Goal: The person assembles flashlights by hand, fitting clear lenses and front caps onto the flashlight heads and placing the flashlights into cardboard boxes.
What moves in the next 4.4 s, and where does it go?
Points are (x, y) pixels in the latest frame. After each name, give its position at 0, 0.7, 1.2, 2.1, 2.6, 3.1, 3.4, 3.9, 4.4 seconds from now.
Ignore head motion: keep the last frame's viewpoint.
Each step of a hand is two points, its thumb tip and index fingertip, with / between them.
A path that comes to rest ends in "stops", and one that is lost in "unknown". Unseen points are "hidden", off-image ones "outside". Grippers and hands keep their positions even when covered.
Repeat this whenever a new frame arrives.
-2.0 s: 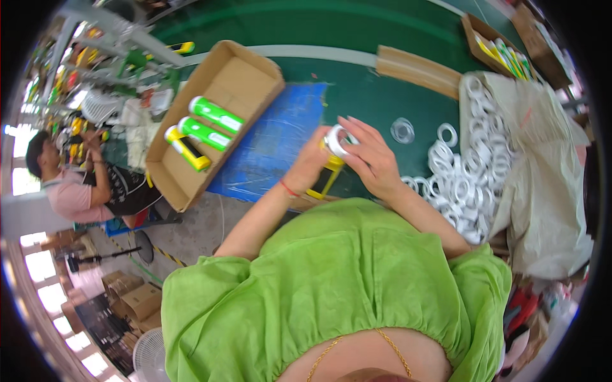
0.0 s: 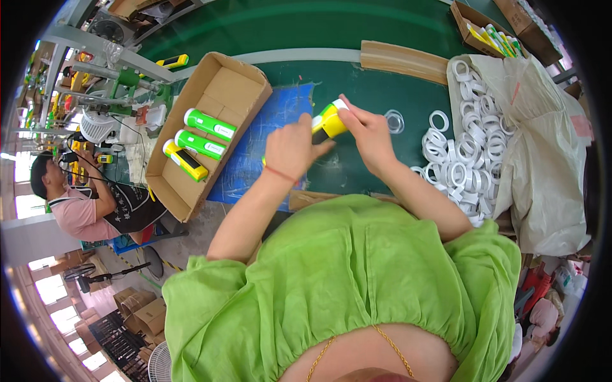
yellow and green flashlight: (311, 132) (312, 131) (309, 141) (193, 124) (177, 150) (176, 153) (179, 146) (213, 97) (212, 105)
yellow and green flashlight: (185, 160) (185, 160) (185, 160) (185, 160) (185, 160) (188, 160) (177, 130) (210, 115) (214, 127)
yellow and green flashlight: (201, 144) (201, 144) (201, 144) (201, 144) (201, 144) (194, 142) (199, 129) (214, 86) (221, 91)
yellow and green flashlight: (210, 125) (210, 125) (210, 125) (210, 125) (210, 125) (209, 126) (213, 112) (231, 79) (238, 84)
white plastic ring cap: (340, 106) (337, 111) (331, 105) (178, 107) (165, 149) (169, 148) (174, 141) (210, 95) (192, 116)
left hand: (332, 146)/(306, 130) (332, 149)/(304, 131) (343, 154)/(325, 143) (198, 107)/(204, 108) (180, 156)/(186, 150) (190, 141)/(196, 137) (196, 141)/(204, 134) (224, 122)/(208, 117) (224, 192)/(213, 184)
right hand: (342, 115)/(340, 106) (350, 113)/(341, 96) (344, 108)/(324, 96) (333, 142)/(325, 141) (230, 131)/(233, 114) (217, 151)/(212, 133) (214, 137)/(214, 128) (238, 121)/(234, 95) (245, 145)/(241, 142)

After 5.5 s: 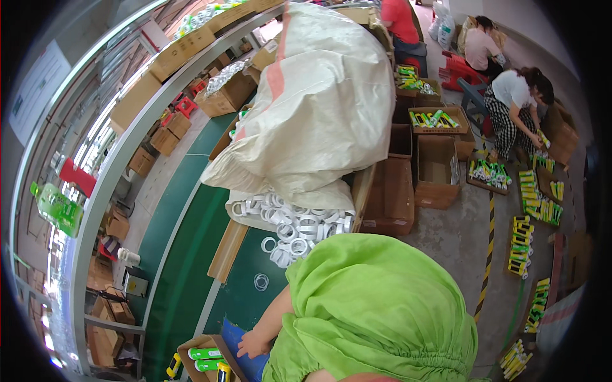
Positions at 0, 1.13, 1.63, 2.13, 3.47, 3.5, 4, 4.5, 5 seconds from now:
yellow and green flashlight: (174, 365) (174, 365) (174, 365) (174, 365) (212, 336) (220, 338) (261, 355) (263, 351) (262, 344)
left hand: outside (211, 360)/(201, 360) (202, 344)/(193, 344) outside (186, 325)/(193, 320) (201, 327)/(206, 317) (238, 336)/(240, 326) (259, 341)/(252, 330) (256, 337)/(249, 325)
right hand: (267, 354)/(257, 355) (268, 331)/(257, 326) (271, 326)/(264, 321) (294, 344)/(284, 345) (203, 309)/(196, 297) (201, 310)/(195, 298) (248, 340)/(233, 341) (253, 338)/(235, 334) (262, 336)/(242, 332)

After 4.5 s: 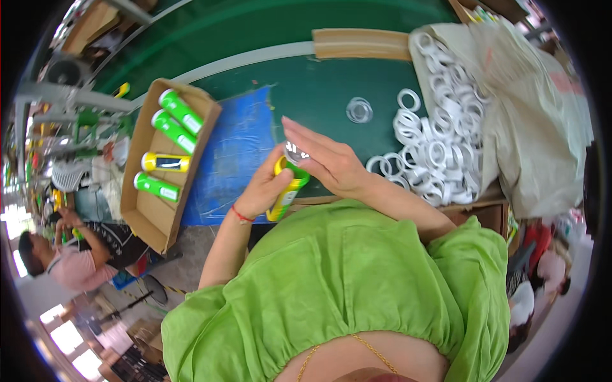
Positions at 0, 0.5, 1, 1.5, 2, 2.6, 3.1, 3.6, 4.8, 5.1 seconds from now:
yellow and green flashlight: (288, 186) (296, 178) (292, 180) (285, 160) (306, 155) (283, 154) (290, 154) (291, 164) (294, 156) (288, 223)
white plastic ring cap: (408, 99) (408, 99) (408, 99) (408, 99) (408, 99) (408, 100) (303, 125) (296, 145) (310, 122) (314, 213)
clear round lens: hidden hidden hidden (361, 109) (327, 145) (280, 141) (291, 134) hidden hidden (324, 208)
left hand: (298, 171)/(300, 144) (304, 164)/(302, 134) (313, 162)/(310, 132) (300, 155)/(289, 130) (325, 167)/(308, 131) (293, 149)/(284, 126) (306, 146)/(296, 122) (303, 150)/(294, 126) (309, 173)/(291, 147) (288, 256)/(322, 215)
right hand: (302, 165)/(290, 137) (313, 173)/(299, 144) (309, 175)/(296, 147) (363, 119)/(366, 102) (332, 142)/(317, 129) (399, 100)/(403, 81) (315, 140)/(319, 134) (299, 168)/(299, 147) (321, 131)/(309, 110) (335, 235)/(299, 220)

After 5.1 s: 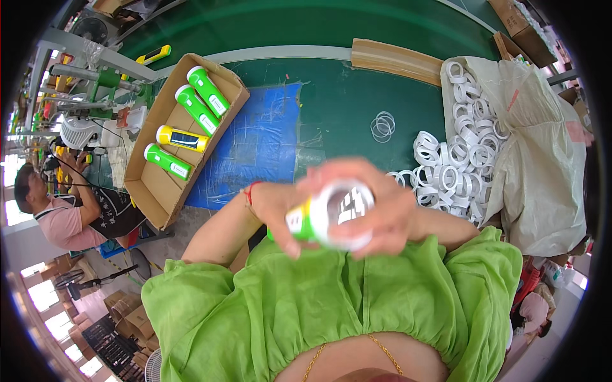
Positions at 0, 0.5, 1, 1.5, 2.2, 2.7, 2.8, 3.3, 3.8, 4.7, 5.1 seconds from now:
yellow and green flashlight: (311, 220) (305, 160) (316, 136) (305, 138) (300, 156) (315, 149) (315, 145) (307, 148) (321, 174) (324, 166) (328, 164)
white plastic ring cap: (344, 213) (329, 117) (334, 92) (268, 108) (256, 119) (311, 146) (311, 142) (304, 147) (315, 175) (318, 169) (322, 165)
clear round lens: (348, 210) hidden hidden hidden hidden (312, 145) (313, 141) (305, 146) (316, 174) (319, 168) (323, 165)
left hand: (302, 252)/(340, 218) (325, 177)/(331, 165) (339, 145)/(328, 131) (266, 97)/(292, 87) (253, 125)/(289, 95) (337, 156)/(320, 122) (337, 154)/(319, 118) (332, 160)/(314, 123) (339, 193)/(328, 151) (321, 166)/(326, 141) (334, 172)/(335, 142)
right hand: (359, 237)/(329, 218) (347, 117)/(320, 98) (344, 107)/(334, 79) (317, 192)/(308, 165) (319, 216)/(297, 186) (340, 149)/(320, 118) (344, 142)/(321, 117) (336, 158)/(319, 118) (314, 184)/(316, 152) (317, 172)/(324, 152) (313, 178)/(317, 147)

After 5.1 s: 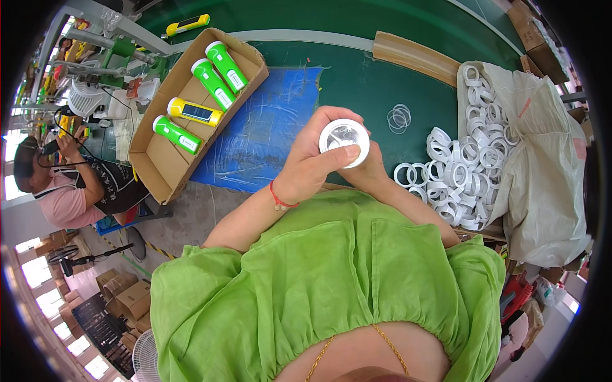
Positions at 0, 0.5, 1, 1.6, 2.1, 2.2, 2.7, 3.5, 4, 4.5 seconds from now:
yellow and green flashlight: (344, 147) (334, 160) (236, 109) (197, 93) stops
yellow and green flashlight: (187, 25) (187, 25) (187, 25) (191, 22) (198, 20) outside (287, 123) (335, 155) (371, 145) (363, 144)
white plastic ring cap: (344, 143) (317, 135) (199, 76) hidden hidden hidden (181, 82) stops
clear round lens: (344, 143) (314, 134) hidden hidden hidden hidden hidden hidden hidden hidden
left hand: (356, 150)/(358, 122) (330, 151)/(339, 123) (215, 65)/(218, 65) (199, 16)/(178, 27) (202, 18)/(196, 24) (209, 1)/(213, 1) (315, 102)/(328, 98) (321, 120)/(332, 112) (359, 150)/(360, 123) (355, 150)/(356, 123)
right hand: (327, 161)/(334, 130) (328, 201)/(318, 172) (312, 153)/(309, 119) (321, 147)/(319, 119) (319, 153)/(318, 123) (322, 150)/(321, 120) (357, 87)/(339, 74) (391, 120)/(400, 106) (394, 123)/(402, 115) (402, 119)/(402, 106)

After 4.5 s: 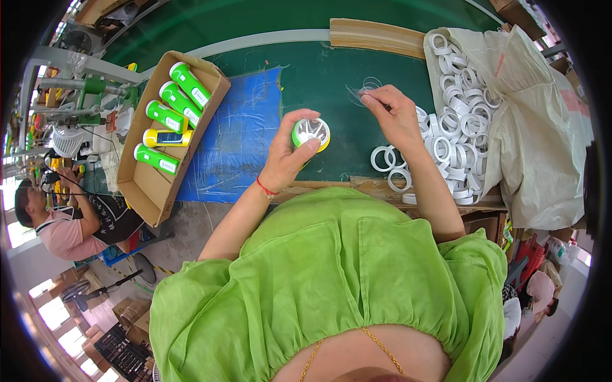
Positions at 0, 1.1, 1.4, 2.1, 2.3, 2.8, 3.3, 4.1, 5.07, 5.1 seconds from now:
yellow and green flashlight: (310, 138) (307, 135) (299, 136) (275, 158) (286, 120) (283, 119) (262, 156) (248, 142) (260, 133) (265, 136)
white plastic ring cap: hidden (318, 121) (308, 129) (303, 111) (304, 98) (307, 96) (287, 100) (229, 112) (237, 128) (242, 132)
clear round lens: (358, 95) (316, 122) hidden hidden hidden hidden hidden hidden (232, 128) (237, 132)
clear round lens: (353, 96) (340, 92) stops
left hand: (319, 143)/(316, 116) (315, 135)/(313, 108) (326, 138)/(317, 105) (310, 155)/(310, 161) (303, 131)/(276, 120) (310, 133)/(290, 121) (299, 139)/(299, 149) (222, 112)/(254, 88) (254, 136)/(249, 105) (268, 135)/(251, 105)
right hand: (367, 102)/(365, 89) (326, 144)/(322, 129) (317, 155)/(314, 132) (320, 123)/(304, 99) (318, 105)/(302, 87) (324, 105)/(305, 80) (300, 107)/(278, 97) (285, 188)/(277, 154) (288, 152)/(289, 128) (292, 141)/(295, 117)

